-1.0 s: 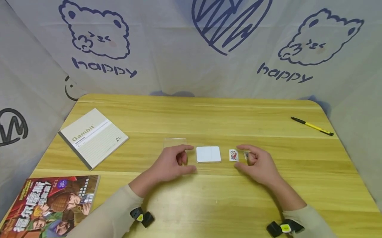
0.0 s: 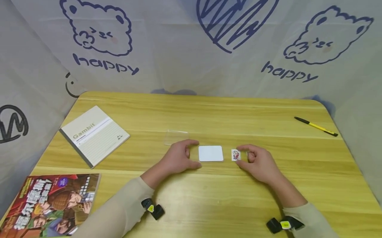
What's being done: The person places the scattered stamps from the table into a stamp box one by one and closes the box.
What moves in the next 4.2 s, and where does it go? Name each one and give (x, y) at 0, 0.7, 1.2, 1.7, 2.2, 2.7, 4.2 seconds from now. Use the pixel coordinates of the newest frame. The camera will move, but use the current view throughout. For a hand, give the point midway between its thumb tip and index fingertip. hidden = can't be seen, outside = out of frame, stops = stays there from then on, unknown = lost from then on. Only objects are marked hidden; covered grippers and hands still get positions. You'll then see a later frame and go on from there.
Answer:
white stamp with red picture: (236, 155) (237, 155) (236, 154) (229, 152) (217, 150) (208, 152) (207, 153)
right hand: (233, 154) (233, 154) (233, 153) (225, 151) (215, 150) (207, 151) (205, 152)

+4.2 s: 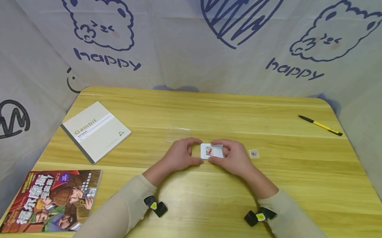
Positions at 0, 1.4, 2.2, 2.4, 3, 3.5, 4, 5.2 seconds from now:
small tan stamp: (254, 153) (254, 153) (254, 153) (253, 154) (251, 154) (252, 153) (252, 155) (233, 153)
right hand: (207, 150) (240, 152) (250, 152) (249, 152) (247, 151) (249, 152) (250, 154) (232, 152)

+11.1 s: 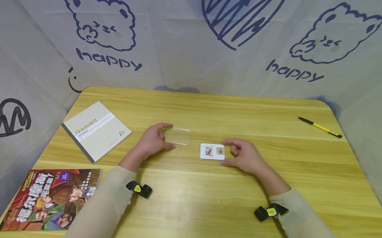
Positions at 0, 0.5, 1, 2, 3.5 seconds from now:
clear plastic box lid: (178, 136) (180, 137) (190, 137) (212, 149) (212, 151)
left hand: (174, 136) (174, 137) (185, 138) (205, 148) (203, 150)

